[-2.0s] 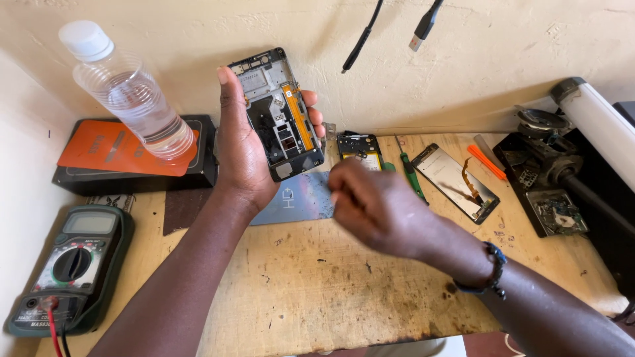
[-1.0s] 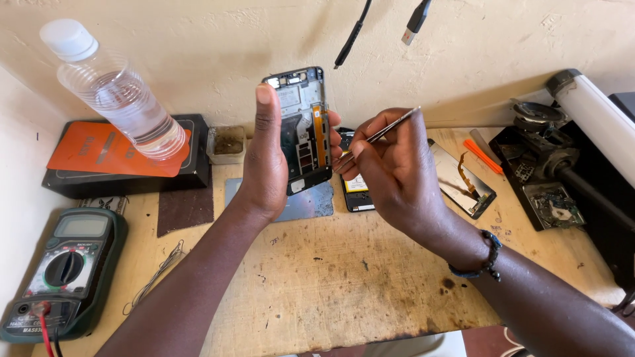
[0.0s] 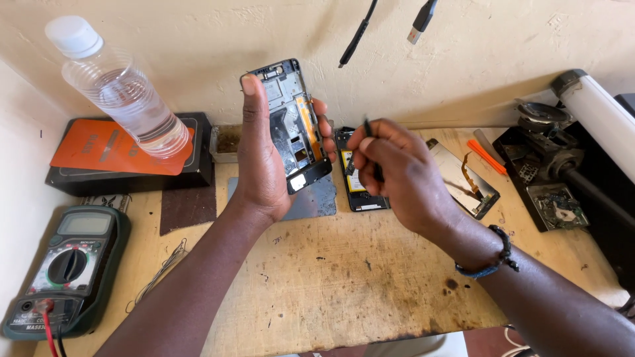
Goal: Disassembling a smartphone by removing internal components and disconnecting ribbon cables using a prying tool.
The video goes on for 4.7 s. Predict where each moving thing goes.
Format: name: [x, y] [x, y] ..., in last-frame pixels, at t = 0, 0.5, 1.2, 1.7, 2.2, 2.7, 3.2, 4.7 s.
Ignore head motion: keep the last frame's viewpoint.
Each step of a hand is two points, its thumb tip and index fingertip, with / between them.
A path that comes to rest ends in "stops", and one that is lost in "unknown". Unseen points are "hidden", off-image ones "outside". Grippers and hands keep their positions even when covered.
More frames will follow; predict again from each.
metal tweezers: [371, 142] [361, 154] [362, 151] [396, 121] [408, 113] [397, 114] [405, 111] [454, 122]
small black speaker module: [310, 176] [312, 174] [309, 173] [339, 137] [350, 121] [344, 123] [345, 122] [446, 159]
left hand: [242, 85]/[323, 111] [242, 98]/[314, 109] [241, 92]/[317, 107] [250, 77]/[311, 101] [320, 115]/[336, 123] [318, 117]/[324, 113] [322, 130]/[327, 109] [331, 128]/[335, 116]
right hand: [367, 144]/[352, 150] [343, 166]/[331, 163] [334, 166]/[345, 175] [364, 134]/[371, 138] [374, 121]/[383, 118] [362, 131]/[367, 122] [366, 134]/[372, 116] [471, 140]/[442, 147]

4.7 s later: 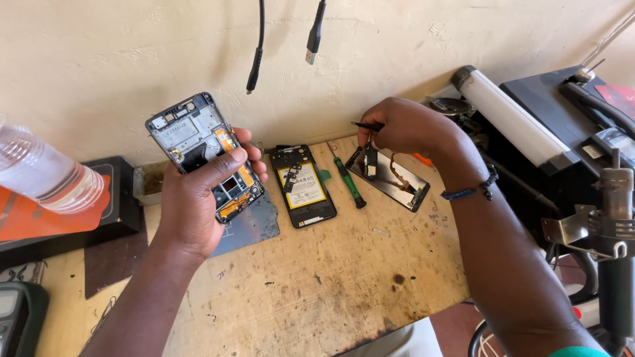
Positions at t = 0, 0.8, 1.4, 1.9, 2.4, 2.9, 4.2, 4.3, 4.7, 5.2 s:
opened smartphone frame with orange ribbon cable: [205, 156] [240, 167] [220, 173] [217, 171] [214, 163] [216, 167] [274, 192] [279, 191] [273, 167] [254, 153]
metal tweezers: [370, 126] [330, 142] [280, 146] [287, 178] [273, 204] [280, 205] [293, 178] [294, 177] [326, 146] [320, 131]
left hand: [242, 153]/[247, 140] [271, 164]/[278, 155] [173, 141]/[250, 149] [149, 135]/[248, 148] [145, 130]/[250, 138] [146, 137]/[247, 142] [253, 159]/[300, 178] [264, 169]/[295, 175] [264, 170]/[282, 152] [244, 159]/[259, 139]
right hand: [387, 140]/[365, 150] [329, 152]/[339, 163] [266, 153]/[263, 153] [277, 171]/[262, 174] [259, 224]/[260, 192] [273, 202]/[266, 205] [277, 167]/[276, 162] [279, 163]/[276, 159] [296, 134]/[298, 135] [290, 139]/[287, 140]

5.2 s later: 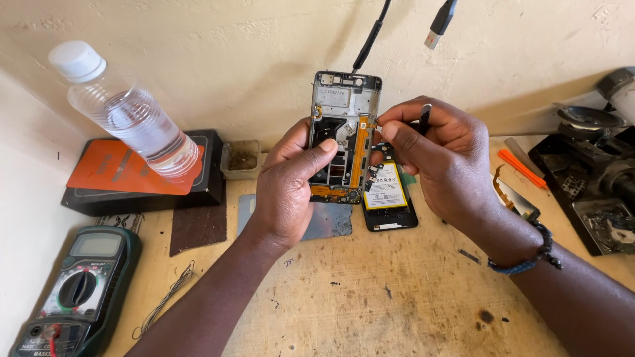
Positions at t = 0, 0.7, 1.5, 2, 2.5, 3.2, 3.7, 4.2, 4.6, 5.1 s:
metal tweezers: [424, 121] [443, 129] [434, 123] [436, 112] [446, 105] [432, 119] [421, 143] [424, 126] [425, 118] [430, 121]
left hand: [332, 142]/[350, 123] [332, 143]/[354, 118] [335, 145]/[352, 116] [329, 143]/[351, 120] [335, 144]/[349, 127] [331, 143]/[346, 124] [328, 143]/[343, 130] [327, 145]/[346, 123] [335, 147]/[350, 130] [337, 151]/[309, 88]
right hand: [386, 127]/[381, 128] [469, 85]/[407, 115] [473, 64]/[430, 114] [413, 100]/[438, 105] [418, 102]/[436, 94] [390, 125]/[397, 114] [378, 137]/[389, 125] [383, 132]/[386, 122] [399, 130]/[398, 117] [400, 133]/[398, 120]

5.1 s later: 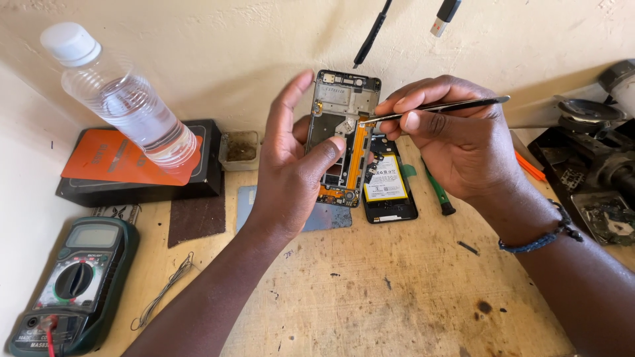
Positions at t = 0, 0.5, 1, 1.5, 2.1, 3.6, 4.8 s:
opened smartphone frame with orange ribbon cable: [340, 137] [337, 156] [342, 154] [344, 152] [345, 154] [339, 144] [322, 132]
metal tweezers: [435, 110] [441, 100] [400, 146] [385, 153] [380, 152] [372, 171] [382, 180]
left hand: [339, 141]/[311, 76] [348, 149]/[363, 122] [349, 151]/[363, 131] [354, 154]/[351, 97] [352, 157]/[353, 97] [340, 147]/[339, 86] [326, 137]/[315, 74]
right hand: [403, 122]/[402, 110] [420, 99]/[407, 103] [370, 142]/[368, 126] [365, 153]/[364, 135] [369, 151]/[367, 147] [382, 145]/[368, 144] [386, 152]/[353, 119]

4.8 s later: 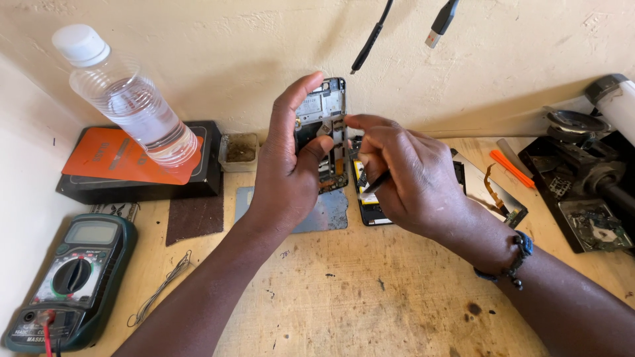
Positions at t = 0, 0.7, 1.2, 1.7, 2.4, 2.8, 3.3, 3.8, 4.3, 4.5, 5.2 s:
opened smartphone frame with orange ribbon cable: [321, 134] [316, 130] [326, 132] [329, 133] [320, 132] [314, 128] [318, 129] [315, 128] [301, 124] stops
metal tweezers: [378, 181] [381, 177] [374, 173] [385, 172] [383, 208] [389, 210] [392, 208] [390, 212] [447, 132] [448, 123] [414, 154]
left hand: [325, 139]/[317, 78] [325, 132]/[268, 50] [333, 135]/[315, 74] [320, 120]/[338, 93] [280, 106]/[353, 110] [275, 102]/[344, 103] [281, 103]/[351, 114] [273, 101]/[345, 112] [252, 94]/[344, 116] [248, 93]/[343, 113] [248, 97]/[337, 115]
right hand: [382, 155]/[351, 122] [366, 158]/[359, 127] [365, 157]/[344, 152] [358, 150]/[351, 146] [353, 164]/[344, 159] [353, 166]/[346, 164] [357, 167]/[348, 168] [357, 168]/[346, 168] [428, 113]/[394, 122] [465, 87]/[400, 138] [359, 179]/[375, 159]

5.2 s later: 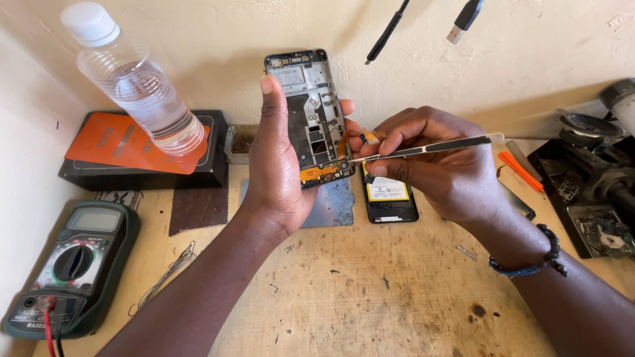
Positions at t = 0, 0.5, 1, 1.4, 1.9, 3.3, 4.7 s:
metal tweezers: [427, 150] [416, 172] [419, 150] [426, 138] [424, 144] [417, 150] [414, 142]
left hand: [260, 84]/[349, 107] [274, 86]/[352, 114] [273, 85]/[339, 102] [259, 81]/[346, 104] [256, 79]/[347, 100] [247, 80]/[342, 97] [255, 90]/[333, 112]
right hand: [369, 173]/[387, 153] [364, 173]/[370, 171] [368, 175]/[378, 158] [372, 167]/[380, 148] [367, 171]/[374, 152] [373, 173]/[367, 156] [377, 164]/[372, 146]

